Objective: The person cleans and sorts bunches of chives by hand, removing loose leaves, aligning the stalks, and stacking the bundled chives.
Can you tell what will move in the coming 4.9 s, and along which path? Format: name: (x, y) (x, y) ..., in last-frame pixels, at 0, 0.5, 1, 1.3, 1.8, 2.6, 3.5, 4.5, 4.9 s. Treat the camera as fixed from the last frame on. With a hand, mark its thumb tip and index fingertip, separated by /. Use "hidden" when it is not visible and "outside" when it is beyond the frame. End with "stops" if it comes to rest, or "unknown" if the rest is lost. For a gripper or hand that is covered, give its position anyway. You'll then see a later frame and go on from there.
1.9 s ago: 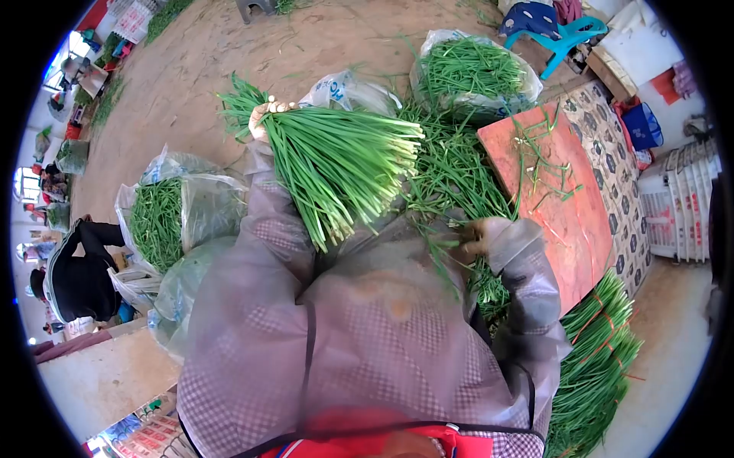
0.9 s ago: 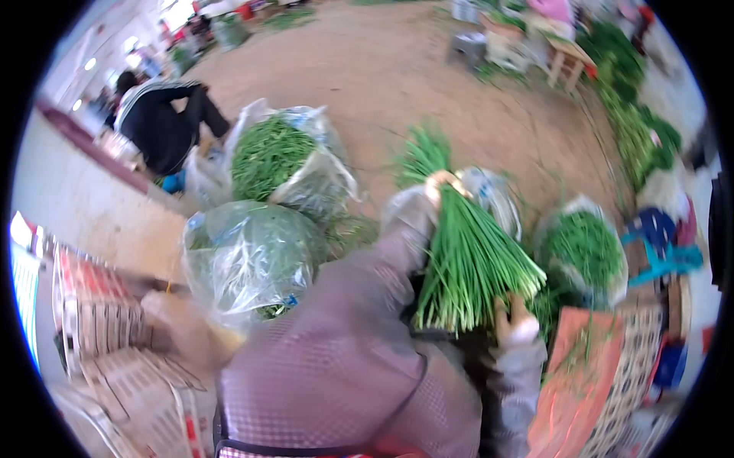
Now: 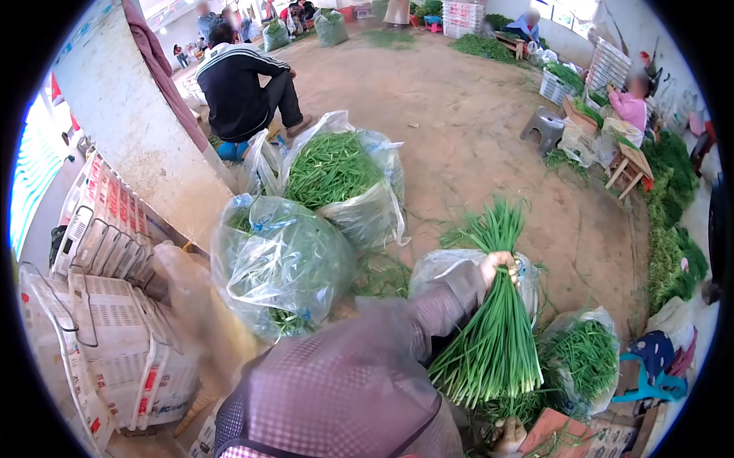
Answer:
large bunch of green chives: (497, 321) (534, 382) (507, 356) (502, 344) (499, 337) (501, 347) (499, 335) (502, 343) (500, 343)
left hand: (513, 261)/(509, 264) (579, 365)/(579, 365) (541, 293)/(543, 300) (519, 283)/(514, 289) (507, 277)/(508, 281) (502, 281)/(502, 285) (501, 280)/(502, 282) (505, 283)/(504, 288) (504, 284)/(504, 289)
right hand: (509, 422)/(503, 419) (563, 427)/(566, 417) (489, 437)/(484, 427) (480, 428)/(476, 431) outside (506, 443)/(507, 438) (512, 421)/(517, 414) (495, 409)/(509, 417) (500, 412)/(510, 411)

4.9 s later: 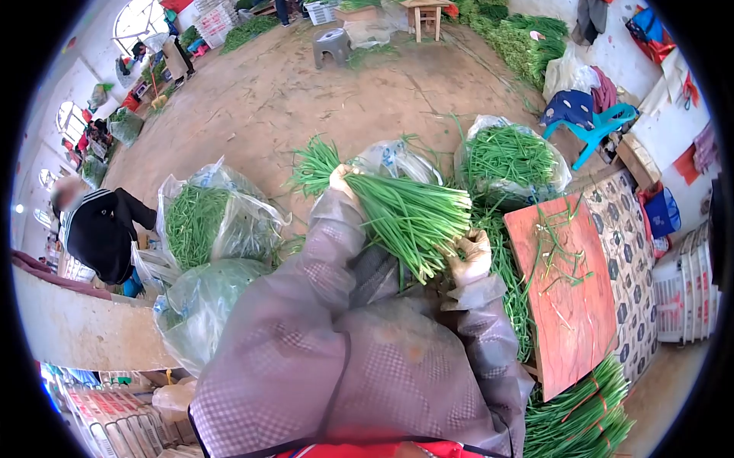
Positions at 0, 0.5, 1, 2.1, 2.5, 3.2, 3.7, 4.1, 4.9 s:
large bunch of green chives: (393, 208) (393, 211) (392, 210) (392, 208) (390, 206) (392, 203) (393, 201) (399, 196) (405, 193)
right hand: (443, 251)/(451, 242) (481, 245)/(475, 239) (473, 228)/(464, 224) (461, 243)/(455, 251) (465, 238)/(462, 239) (474, 242)/(466, 244) (447, 240)/(442, 232) (461, 230)/(468, 223) (417, 226)/(427, 211)

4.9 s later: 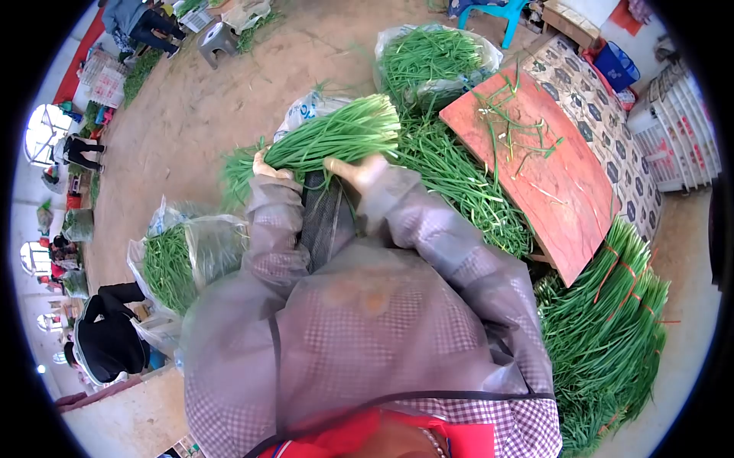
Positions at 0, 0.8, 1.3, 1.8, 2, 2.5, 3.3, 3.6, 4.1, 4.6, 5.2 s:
large bunch of green chives: (323, 139) (322, 150) (308, 155) (292, 159) (287, 158) (289, 150) (308, 141) (299, 140) (299, 136) (305, 142) (314, 147)
left hand: (266, 149)/(273, 143) (254, 142)/(258, 144) (240, 148)/(245, 151) (222, 156)/(225, 159) (217, 157)/(219, 159) (218, 144)/(222, 145) (240, 122)/(242, 126) (234, 126)/(239, 127) (238, 127)/(243, 127) (242, 134)/(246, 133) (249, 135)/(252, 140)
right hand: (331, 165)/(339, 145) (411, 186)/(396, 174) (356, 173)/(350, 147) (449, 155)/(434, 158) (470, 208)/(473, 190) (343, 203)/(336, 182) (379, 168)/(373, 167) (477, 188)/(483, 179) (347, 153)/(346, 161) (376, 207)/(374, 196) (350, 185)/(352, 201)

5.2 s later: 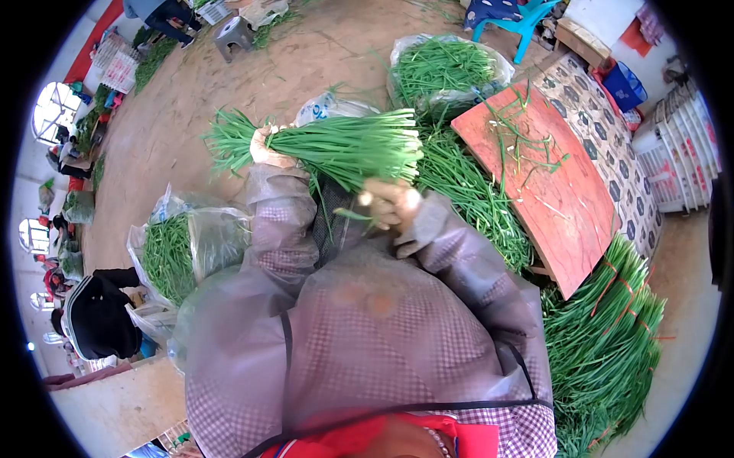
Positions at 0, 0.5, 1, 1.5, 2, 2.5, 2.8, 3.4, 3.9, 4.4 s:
large bunch of green chives: (330, 145) (315, 146) (314, 145) (325, 146) (322, 150) (326, 146) (327, 156) stops
left hand: (267, 127)/(269, 133) (247, 139)/(253, 142) (247, 145)/(253, 145) (259, 140)/(265, 141) (259, 151)/(270, 145) (266, 150)/(274, 143) (267, 151)/(270, 150) (263, 157)/(268, 157) (267, 155)/(273, 156) (271, 157)/(273, 154)
right hand: (367, 183)/(367, 199) (502, 217)/(515, 200) (377, 179)/(374, 157) (392, 156)/(389, 158) (444, 203)/(444, 179) (347, 183)/(339, 174) (448, 213)/(446, 219) (422, 168)/(415, 178) (395, 183)/(397, 173) (484, 181)/(486, 180)

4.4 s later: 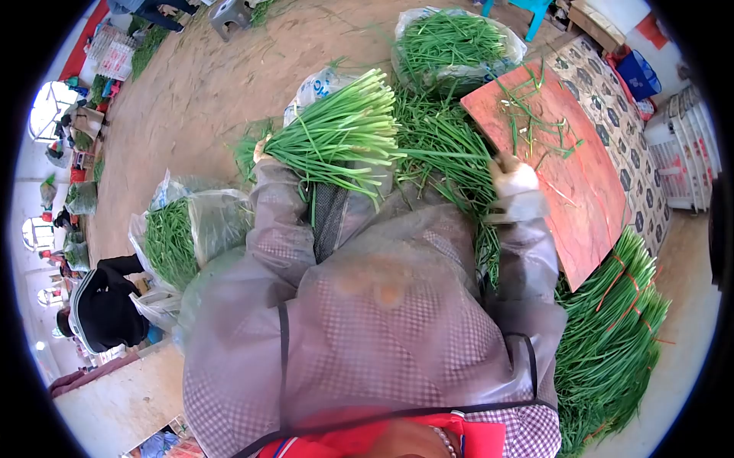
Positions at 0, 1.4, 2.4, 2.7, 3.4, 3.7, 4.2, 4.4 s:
large bunch of green chives: (327, 135) (310, 148) (314, 145) (314, 145) (315, 150) (310, 155) (305, 158) (304, 159)
left hand: (268, 137)/(269, 135) (233, 138)/(236, 143) (238, 133)/(243, 138) (241, 131)/(244, 137) (246, 143)/(248, 141) (234, 142)/(239, 141) (228, 150)/(232, 139) (226, 149)/(230, 141)
right hand: (495, 166)/(496, 165) (463, 174)/(466, 167) (452, 191)/(460, 168) (364, 179)/(368, 173) (390, 181)/(391, 192) (391, 144)/(386, 142) (379, 171)/(376, 166) (374, 177)/(373, 173)

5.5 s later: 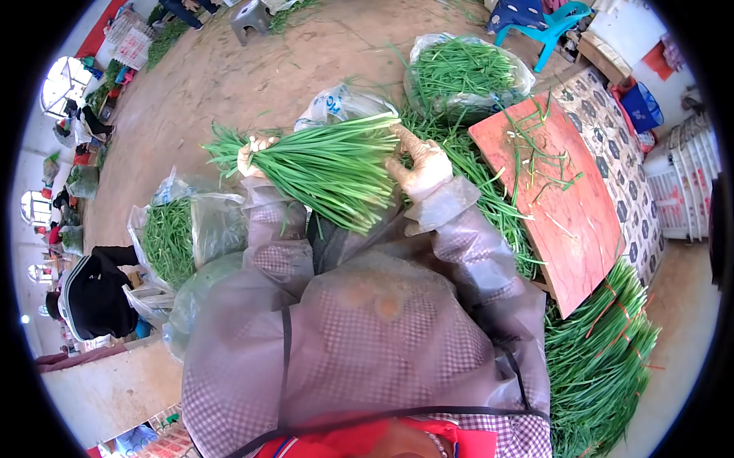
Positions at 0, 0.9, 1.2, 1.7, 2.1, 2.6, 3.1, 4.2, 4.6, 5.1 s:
large bunch of green chives: (317, 165) (320, 112) (331, 92) (354, 97) (350, 113) (369, 216) (369, 219) (372, 204) (370, 205) (371, 213)
left hand: (247, 146)/(250, 143) (239, 97)/(242, 101) (239, 72)/(244, 78) (253, 62)/(254, 68) (261, 93)/(262, 100) (339, 273)/(350, 261) (305, 290)/(340, 272) (364, 142)/(394, 153) (356, 133)/(367, 140) (365, 142)/(373, 147)
right hand: (395, 160)/(395, 130) (367, 216)/(364, 208) (367, 180)/(373, 155) (373, 171)/(373, 133) (399, 179)/(392, 133) (473, 158)/(427, 141) (441, 151)/(414, 144) (404, 153)/(384, 92) (398, 142)/(389, 110) (398, 141)/(396, 122)

